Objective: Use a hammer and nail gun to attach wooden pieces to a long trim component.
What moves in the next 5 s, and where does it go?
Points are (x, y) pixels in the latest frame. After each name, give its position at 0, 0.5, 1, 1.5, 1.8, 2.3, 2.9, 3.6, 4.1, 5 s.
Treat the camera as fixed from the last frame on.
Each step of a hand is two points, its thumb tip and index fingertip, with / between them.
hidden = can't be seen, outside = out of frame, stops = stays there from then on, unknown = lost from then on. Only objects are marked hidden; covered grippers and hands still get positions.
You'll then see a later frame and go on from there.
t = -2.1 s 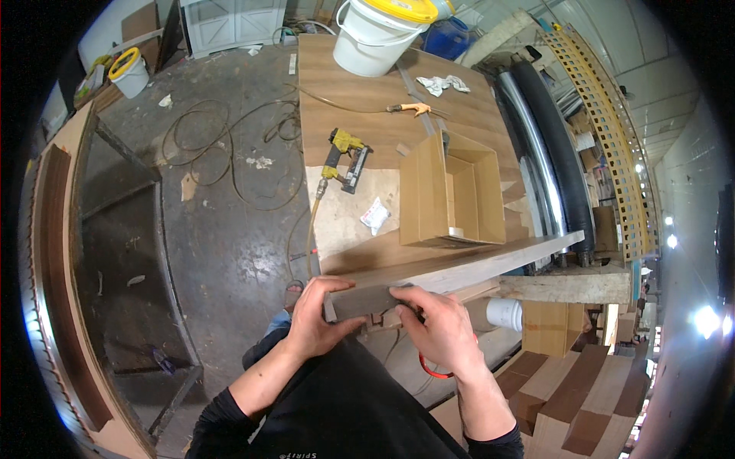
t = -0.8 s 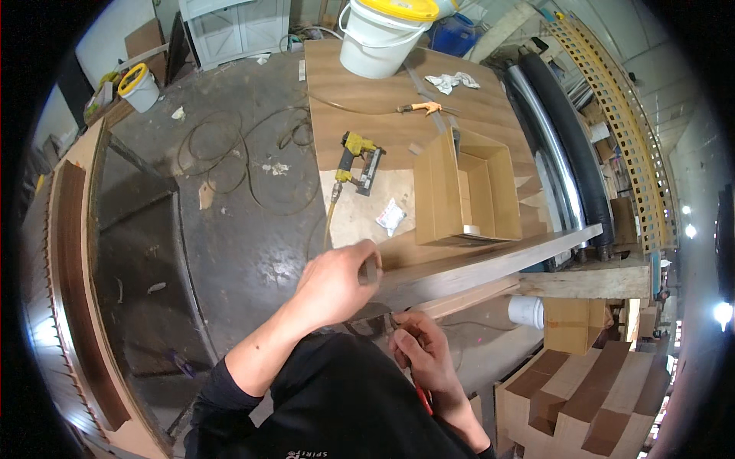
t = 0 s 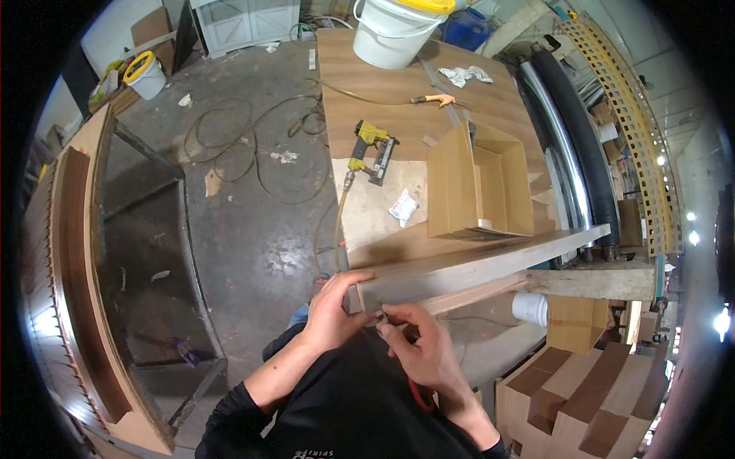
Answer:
red-handled scissors: (413, 381) (411, 402) (406, 384) (405, 381) (392, 401) (410, 380) (425, 375) (402, 402) (408, 386) (412, 384)
left hand: (374, 315)/(368, 276) (379, 300)/(367, 267) (379, 307)/(370, 272) stops
right hand: (386, 329)/(388, 309) (367, 353)/(363, 334) (386, 327)/(387, 312) (387, 325)/(390, 307) (347, 351)/(344, 332) (384, 325)/(385, 314) (407, 324)/(409, 304) (354, 359)/(351, 341) (392, 324)/(395, 307) (390, 327)/(399, 306)

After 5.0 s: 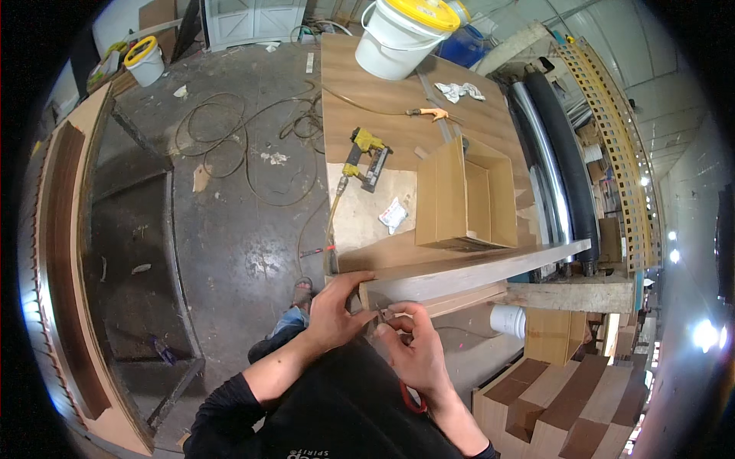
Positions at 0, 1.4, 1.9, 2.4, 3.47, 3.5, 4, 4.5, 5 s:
red-handled scissors: (407, 383) (411, 381) (406, 383) (401, 386) (417, 383) (416, 381) (412, 385) (407, 389) (469, 361)
right hand: (385, 327)/(394, 308) (385, 327)/(386, 311) (342, 375)/(335, 359) (374, 331)/(378, 318) (399, 328)/(401, 313) (392, 330)/(394, 315) (359, 349)/(358, 335) (379, 330)/(380, 319) (481, 302)/(485, 291)

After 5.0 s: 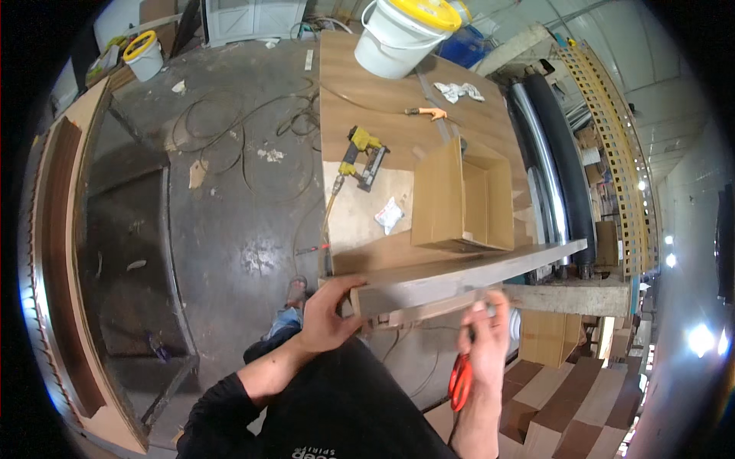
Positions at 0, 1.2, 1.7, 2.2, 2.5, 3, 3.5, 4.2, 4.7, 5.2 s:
red-handled scissors: (464, 365) (403, 393) (480, 359) (409, 385) (412, 399) (400, 393) (468, 361) (408, 400) (396, 393) (418, 379)
right hand: (477, 306)/(481, 295) (373, 335)/(373, 323) (505, 305)/(510, 298) (381, 330)/(382, 319) (365, 352)/(366, 340) (371, 335)/(371, 324) (486, 305)/(489, 296) (374, 335)/(373, 322) (371, 333)/(372, 318) (410, 317)/(414, 301)

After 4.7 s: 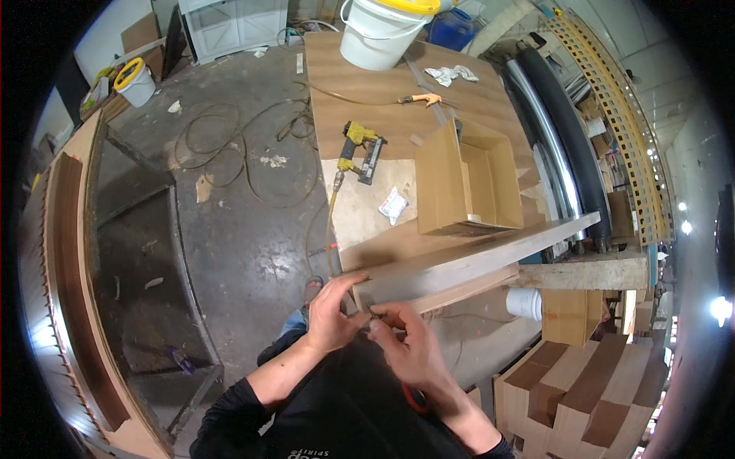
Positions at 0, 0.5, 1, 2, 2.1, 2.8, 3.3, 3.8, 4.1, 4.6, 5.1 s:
red-handled scissors: (405, 386) (428, 370) (407, 404) (426, 368) (425, 368) (423, 368) (426, 369) (426, 372) (424, 373) (427, 376) (416, 394)
small wooden end piece: (350, 299) (352, 301) (351, 302) (335, 294) (325, 289) (313, 307) (329, 323) (319, 326) (319, 328) (316, 329) (347, 341)
left hand: (367, 310)/(364, 278) (371, 311)/(366, 279) (372, 313)/(364, 279) (348, 294)/(352, 280) (338, 287)/(342, 275) (280, 260)/(334, 247) (332, 314)/(346, 251) (306, 300)/(334, 258) (306, 303)/(333, 265) (279, 284)/(328, 268) (374, 352)/(375, 341)
right hand: (376, 326)/(376, 310) (416, 306)/(419, 290) (341, 359)/(337, 343) (420, 332)/(417, 317) (416, 331)/(414, 316) (416, 334)/(414, 318) (420, 334)/(420, 319) (419, 340)/(419, 323) (418, 341)/(418, 325) (422, 345)/(420, 326) (394, 367)/(390, 352)

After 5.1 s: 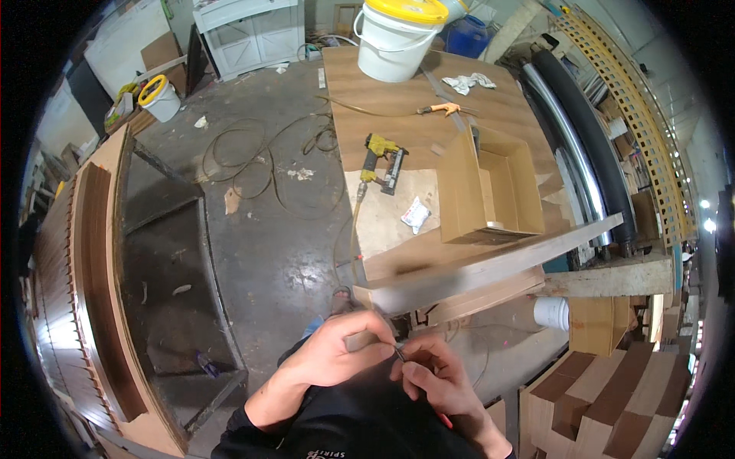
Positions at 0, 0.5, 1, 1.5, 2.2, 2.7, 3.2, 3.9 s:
red-handled scissors: (427, 396) (418, 370) (435, 369) (417, 361) (395, 383) (421, 357) (422, 362) (413, 371)
small wooden end piece: (361, 341) (346, 343) (335, 302) (377, 304) (367, 301) (375, 304) (335, 312) (344, 305)
left hand: (387, 353)/(388, 341) (376, 351)/(375, 346) (360, 310)/(351, 289) (388, 323)/(380, 282) (384, 317)/(374, 290) (389, 315)/(379, 286) (311, 275)/(345, 270) (367, 314)/(358, 276)
right hand: (406, 368)/(403, 353) (400, 379)/(386, 353) (422, 346)/(418, 317) (403, 333)/(400, 308) (380, 342)/(375, 315) (410, 334)/(404, 310) (415, 332)/(411, 307) (403, 341)/(404, 317)

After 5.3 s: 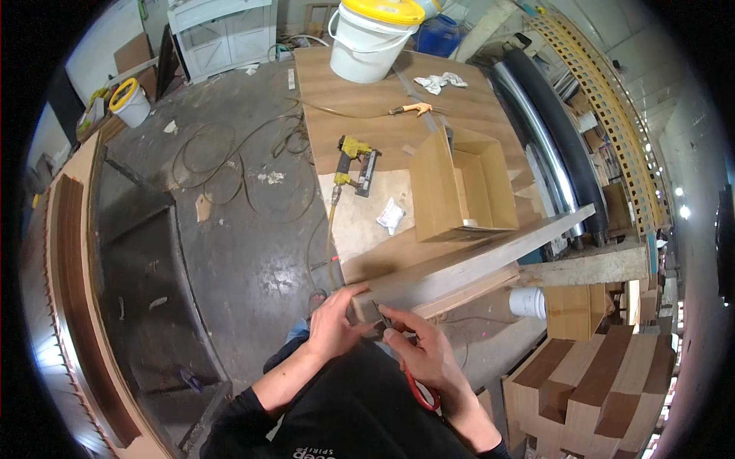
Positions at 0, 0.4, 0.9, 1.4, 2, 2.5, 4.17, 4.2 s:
red-handled scissors: (411, 376) (392, 415) (405, 385) (441, 357) (410, 377) (408, 387) (387, 408) (393, 405)
right hand: (391, 335)/(383, 310) (347, 390)/(327, 370) (380, 337)/(382, 317) (452, 298)/(460, 285) (384, 329)/(380, 311) (379, 336)/(376, 318) (342, 368)/(332, 344) (348, 357)/(341, 331)

